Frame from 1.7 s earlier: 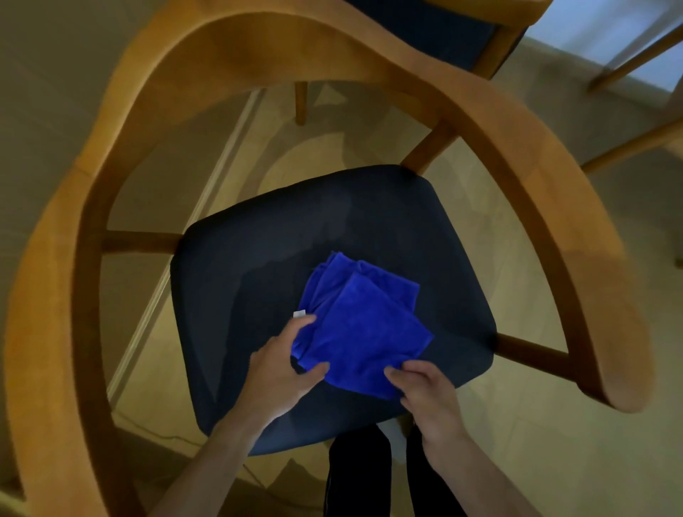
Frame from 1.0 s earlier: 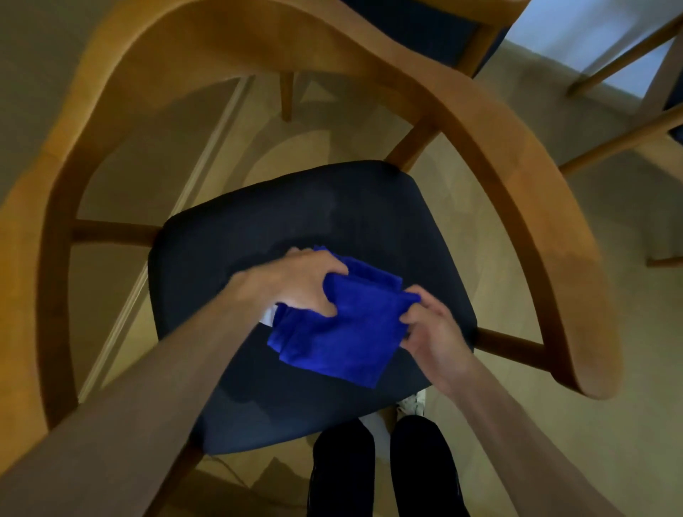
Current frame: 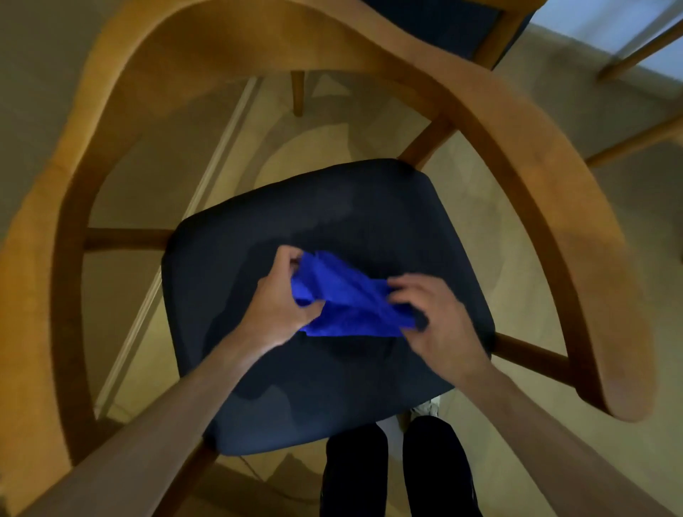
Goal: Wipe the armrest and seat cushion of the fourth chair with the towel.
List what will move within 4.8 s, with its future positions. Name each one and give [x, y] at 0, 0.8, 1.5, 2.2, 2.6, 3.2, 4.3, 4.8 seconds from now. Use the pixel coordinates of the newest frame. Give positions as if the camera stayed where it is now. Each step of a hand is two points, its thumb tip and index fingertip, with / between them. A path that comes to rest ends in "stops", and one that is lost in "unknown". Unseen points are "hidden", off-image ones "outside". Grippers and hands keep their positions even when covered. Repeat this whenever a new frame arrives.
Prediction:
blue towel: [347, 298] [351, 190] [350, 164] [327, 189] [302, 243] [271, 205] [243, 304] [210, 316]
left hand: [327, 305]/[315, 259] [329, 210]/[332, 180] [327, 185]/[333, 150] [297, 211]/[307, 181] [279, 269]/[291, 239] [248, 224]/[258, 200] [229, 329]/[217, 288] [200, 355]/[190, 319]
right hand: [394, 325]/[386, 301] [379, 199]/[358, 161] [382, 174]/[359, 144] [357, 192]/[328, 175] [330, 248]/[308, 234] [296, 210]/[276, 192] [277, 297]/[242, 279] [229, 308]/[197, 293]

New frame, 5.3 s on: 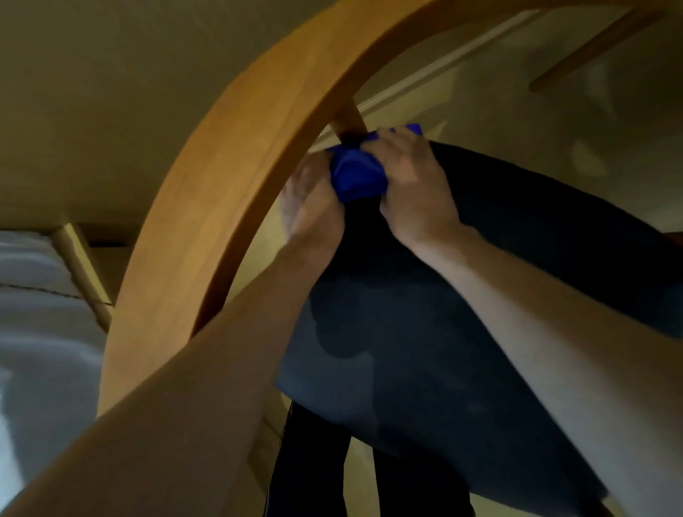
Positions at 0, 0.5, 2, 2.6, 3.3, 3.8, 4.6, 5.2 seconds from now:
blue towel: [356, 171] [356, 200] [508, 154] [536, 263] [631, 281] [633, 365] outside outside
left hand: [320, 181]/[337, 158] [324, 211]/[342, 182] [457, 158]/[485, 137] [496, 270]/[520, 241] [584, 284]/[597, 259] [593, 360]/[623, 348] [661, 313]/outside [646, 361]/outside
right hand: [392, 178]/[368, 149] [392, 226]/[373, 182] [533, 177]/[519, 137] [575, 287]/[558, 245] [656, 312]/[654, 266] [639, 385]/[656, 361] outside [678, 431]/outside

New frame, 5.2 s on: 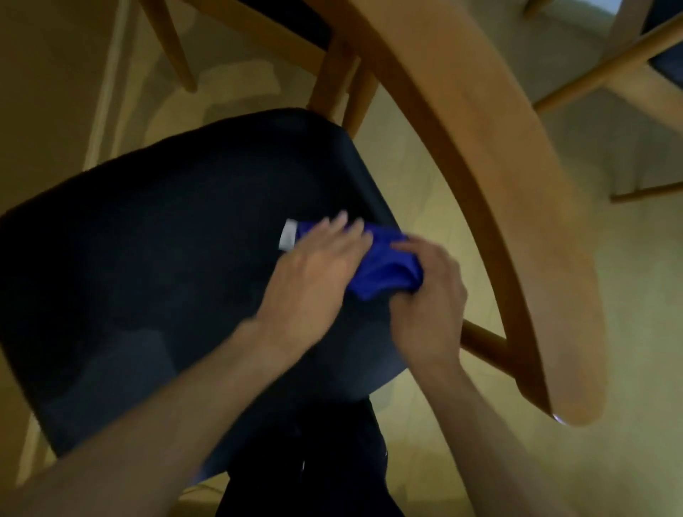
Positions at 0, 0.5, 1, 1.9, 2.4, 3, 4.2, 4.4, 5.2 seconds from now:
blue towel: [374, 261] [307, 279] [390, 230] [370, 267] [109, 410] [233, 288] [144, 425] [1, 447] outside
left hand: [332, 267]/[357, 233] [266, 295]/[305, 266] [363, 228]/[400, 204] [358, 257]/[383, 238] [96, 426]/[103, 379] [205, 282]/[223, 254] [184, 460]/[127, 428] [37, 478]/outside [126, 509]/outside
right hand: [397, 284]/[394, 247] [324, 326]/[334, 268] [412, 272]/[409, 224] [369, 314]/[389, 271] [120, 450]/[117, 389] [253, 329]/[241, 280] [139, 413]/[116, 442] [10, 413]/outside [59, 491]/outside

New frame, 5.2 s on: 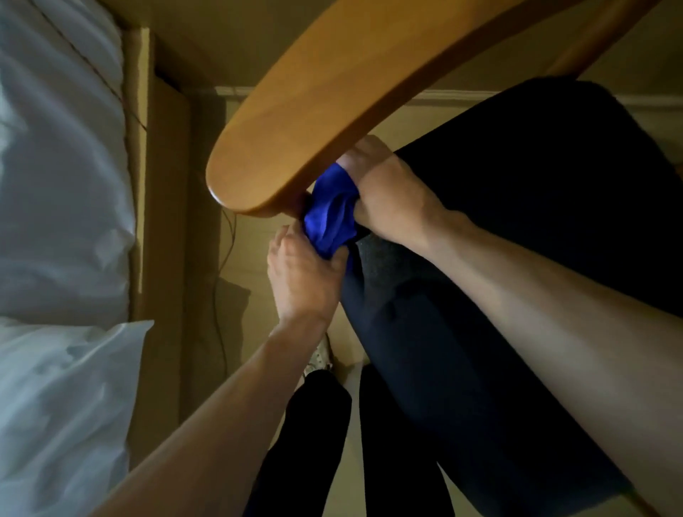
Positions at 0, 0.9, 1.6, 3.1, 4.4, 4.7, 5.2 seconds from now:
blue towel: [331, 209] [366, 269] [379, 289] [350, 267] [349, 223] [391, 373] [561, 423]
left hand: [335, 247]/[314, 236] [337, 316]/[328, 269] [334, 320]/[334, 280] [315, 304]/[323, 280] [323, 260]/[330, 223] [344, 413]/[364, 368] [534, 404]/[594, 388]
right hand: [362, 193]/[330, 159] [418, 283]/[381, 249] [431, 305]/[394, 265] [396, 271]/[361, 242] [366, 198]/[347, 184] [423, 390]/[408, 352] [553, 485]/[605, 440]

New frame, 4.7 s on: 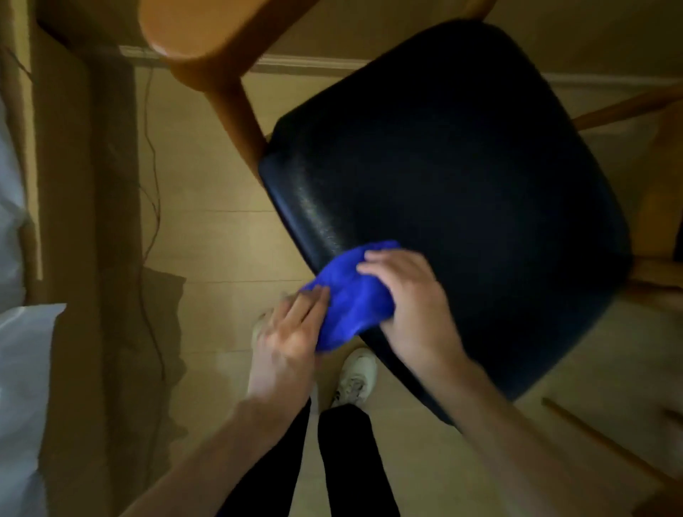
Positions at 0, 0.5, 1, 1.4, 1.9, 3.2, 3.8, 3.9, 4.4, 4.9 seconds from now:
blue towel: [350, 294] [499, 312] [404, 380] [482, 414] [502, 438] [535, 399] [586, 248] [552, 270] [477, 323] [517, 345]
left hand: [309, 343]/[323, 297] [477, 301]/[520, 276] [370, 352]/[425, 361] [494, 410]/[518, 412] [528, 422]/[546, 431] [555, 388]/[542, 391] [561, 213]/[612, 222] [512, 244]/[600, 255] [490, 312]/[502, 317] [506, 304]/[571, 323]
right hand: [382, 304]/[365, 270] [499, 366]/[532, 318] [381, 424]/[432, 399] [418, 429]/[475, 424] [452, 441]/[496, 445] [501, 408]/[526, 412] [550, 283]/[581, 258] [539, 310]/[578, 285] [424, 346]/[475, 331] [481, 370]/[568, 365]

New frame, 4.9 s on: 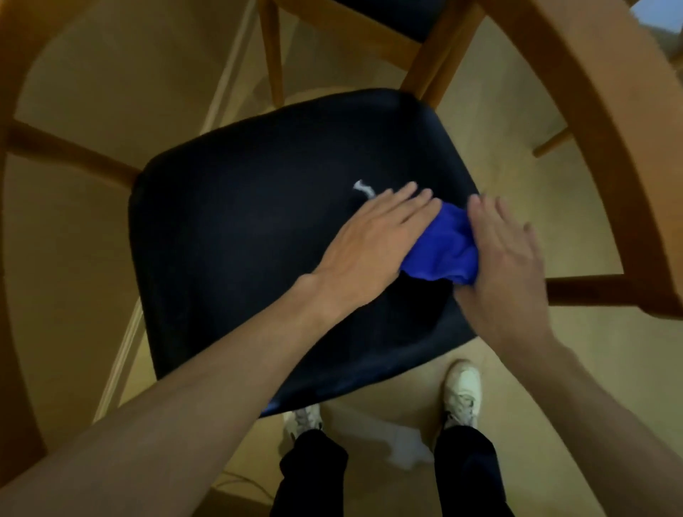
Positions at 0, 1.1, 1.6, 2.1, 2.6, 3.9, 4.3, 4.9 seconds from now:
blue towel: [440, 244] [261, 385] [313, 321] outside [672, 120] [677, 41] [615, 58] outside
left hand: [397, 244]/[430, 195] [253, 389]/[261, 342] [304, 404]/[259, 257] outside [567, 225]/[611, 71] [523, 55]/outside [556, 114]/[585, 1] [413, 36]/outside
right hand: [456, 278]/[473, 203] [274, 427]/[260, 378] [394, 368]/[321, 306] outside outside outside [563, 138]/[672, 22] [503, 51]/outside

